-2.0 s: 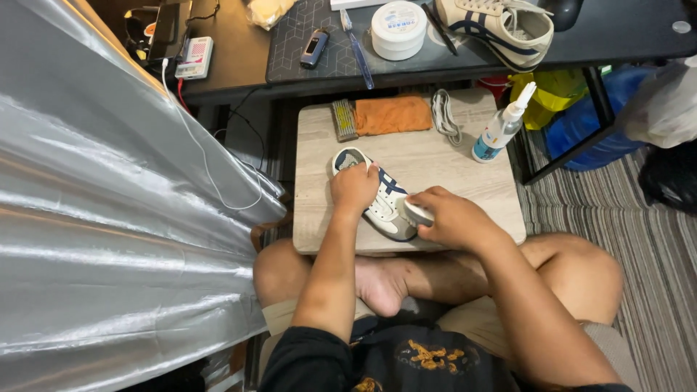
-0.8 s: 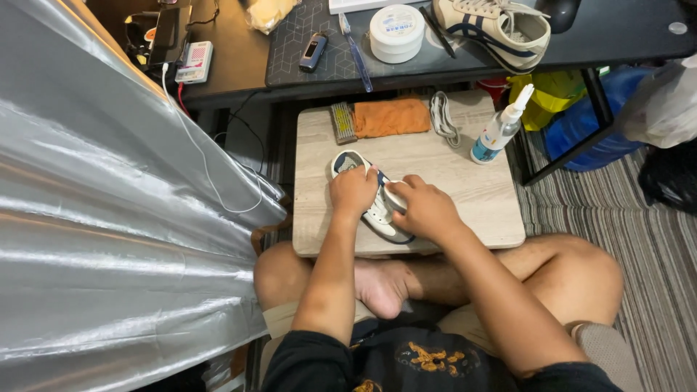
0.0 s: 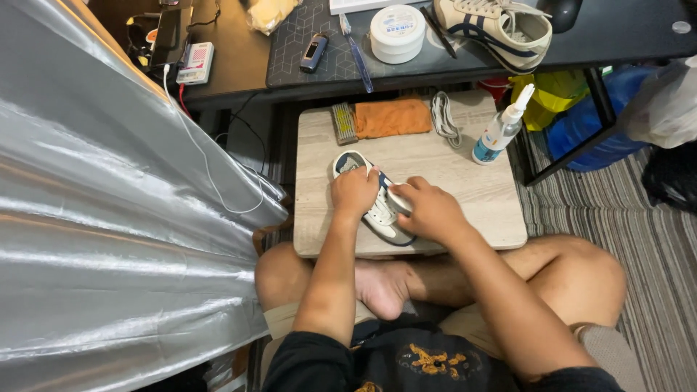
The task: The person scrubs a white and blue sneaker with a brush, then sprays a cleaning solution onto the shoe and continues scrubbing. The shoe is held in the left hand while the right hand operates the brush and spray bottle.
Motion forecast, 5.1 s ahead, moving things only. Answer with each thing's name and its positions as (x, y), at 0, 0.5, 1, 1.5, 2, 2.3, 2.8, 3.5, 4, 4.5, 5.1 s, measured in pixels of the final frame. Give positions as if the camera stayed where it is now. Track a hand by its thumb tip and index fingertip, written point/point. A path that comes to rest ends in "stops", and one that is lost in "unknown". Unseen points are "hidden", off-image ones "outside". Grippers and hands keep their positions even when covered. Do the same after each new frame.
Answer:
oval white scrub brush: (400, 199) (416, 211) (393, 191) (422, 213) (407, 202) (422, 219) (396, 195) (402, 200) (416, 215) (401, 199) (406, 205)
right hand: (400, 219)/(394, 192) (419, 230)/(408, 202) (393, 210)/(389, 180) (422, 229)/(414, 202) (408, 221)/(403, 191) (423, 236)/(416, 206) (394, 213)/(392, 185) (402, 219)/(398, 190) (414, 233)/(411, 203) (400, 216)/(398, 186) (405, 223)/(402, 193)

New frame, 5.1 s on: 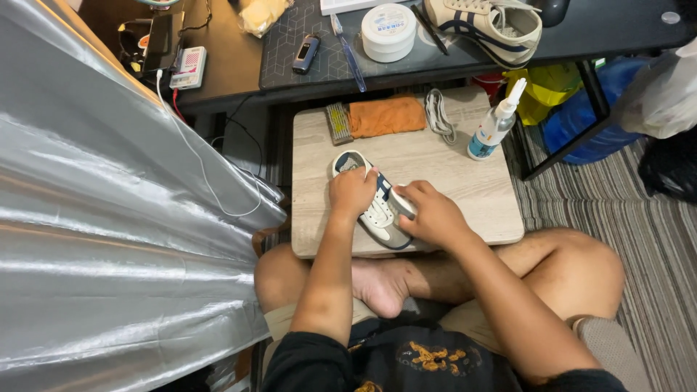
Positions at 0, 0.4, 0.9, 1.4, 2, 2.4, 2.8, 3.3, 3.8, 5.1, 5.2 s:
oval white scrub brush: (402, 203) (399, 202) (403, 204) (409, 201) (395, 195) (417, 212) (398, 194) (409, 202) (408, 204) (396, 195) (395, 195)
right hand: (402, 220)/(398, 191) (398, 221)/(394, 191) (402, 220)/(399, 192) (408, 218)/(404, 191) (395, 214)/(389, 185) (418, 228)/(409, 202) (398, 212)/(393, 183) (409, 220)/(404, 192) (410, 223)/(401, 195) (393, 214)/(391, 185) (395, 213)/(392, 185)

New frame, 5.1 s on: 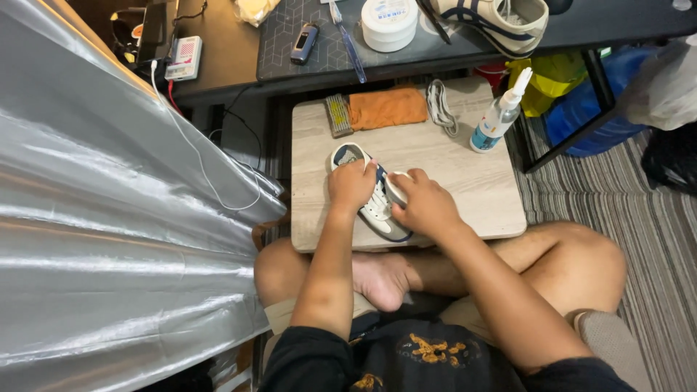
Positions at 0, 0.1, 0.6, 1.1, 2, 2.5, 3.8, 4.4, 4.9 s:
oval white scrub brush: (396, 189) (396, 189) (406, 198) (409, 206) (418, 206) (397, 189) (410, 198) (416, 207) (397, 185)
right hand: (394, 209)/(392, 180) (396, 208)/(393, 179) (405, 215)/(400, 188) (412, 226)/(403, 198) (418, 224)/(412, 194) (397, 209)/(391, 180) (408, 215)/(403, 185) (417, 225)/(409, 196) (395, 202)/(393, 174)

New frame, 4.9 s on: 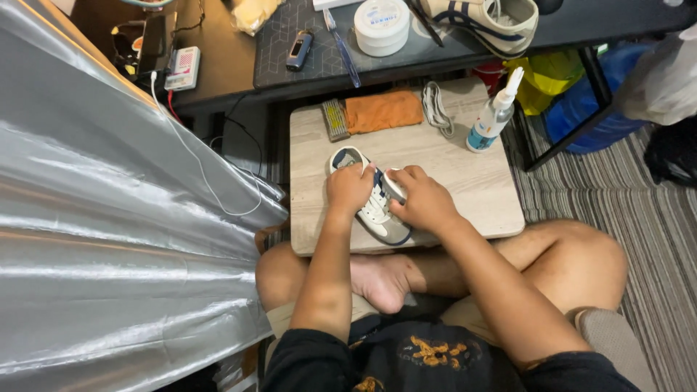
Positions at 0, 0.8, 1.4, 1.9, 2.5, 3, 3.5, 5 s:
oval white scrub brush: (394, 187) (391, 188) (404, 199) (397, 196) (397, 197) (389, 189) (410, 206) (415, 206)
right hand: (393, 204)/(391, 176) (391, 207)/(386, 178) (403, 217)/(399, 188) (398, 215)/(393, 187) (398, 214)/(394, 186) (390, 206)/(388, 177) (412, 225)/(404, 195) (417, 225)/(410, 195)

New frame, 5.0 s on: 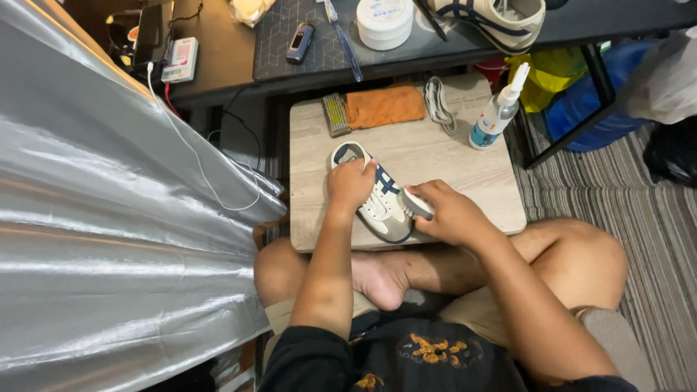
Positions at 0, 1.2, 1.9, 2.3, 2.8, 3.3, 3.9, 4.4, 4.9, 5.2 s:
white and blue sneaker without laces: (371, 193) (371, 193) (371, 191) (373, 189) (373, 188) (372, 188) (370, 190) (366, 206) (374, 216) (375, 217)
oval white scrub brush: (417, 204) (396, 188) (438, 200) (443, 182) (443, 176) stops
clear spray bottle with blue label: (497, 112) (497, 112) (497, 112) (497, 112) (497, 112) (493, 112) (451, 248) (435, 247) (430, 263) (432, 255)
left hand: (375, 162)/(367, 173) (375, 162)/(368, 174) (372, 161)/(366, 173) (372, 160)/(366, 174) (372, 160)/(365, 174) (367, 157)/(364, 178) (362, 162)/(361, 175) (359, 184)/(361, 189) (375, 188)/(385, 199) (359, 189)/(393, 201)
right hand: (419, 222)/(411, 192) (396, 208)/(392, 179) (434, 200)/(435, 173) (462, 163)/(461, 163) (486, 146)/(509, 145) (480, 119)/(529, 74) (434, 226)/(425, 206) (427, 223)/(428, 202) (427, 240)/(431, 220) (430, 237)/(433, 213)

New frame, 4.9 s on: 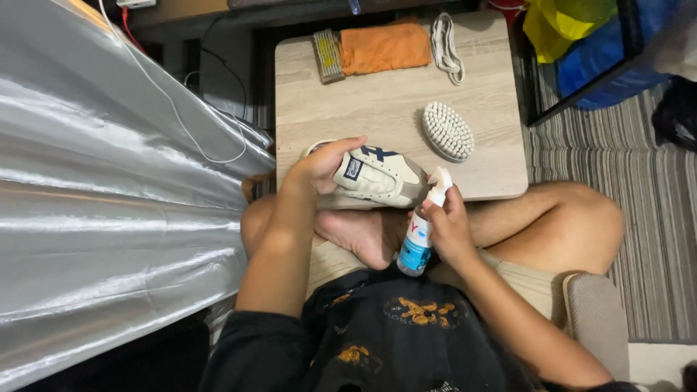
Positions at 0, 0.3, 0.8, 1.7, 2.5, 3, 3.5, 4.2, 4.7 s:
white and blue sneaker without laces: (367, 174) (368, 176) (367, 165) (367, 167) (367, 167) (370, 167) (354, 166) stops
oval white scrub brush: (448, 132) (448, 132) (448, 132) (448, 132) (448, 132) (448, 132) (448, 132) (442, 140) (433, 153)
clear spray bottle with blue label: (424, 225) (426, 217) (448, 203) (444, 220) (459, 224) (519, 100) (486, 62) stops
left hand: (370, 143)/(380, 155) (352, 143)/(389, 158) (332, 136)/(384, 145) (336, 135)/(390, 149) (336, 133)/(390, 146) (331, 129)/(389, 143) (308, 132)/(374, 140) (313, 130)/(370, 141) (314, 128)/(368, 141)
right hand: (423, 202)/(428, 180) (426, 198)/(431, 173) (442, 182)/(448, 155) (423, 194)/(412, 184) (437, 199)/(426, 188) (525, 71)/(547, 68) (480, 56)/(494, 44) (454, 169)/(458, 127) (445, 177)/(456, 134)

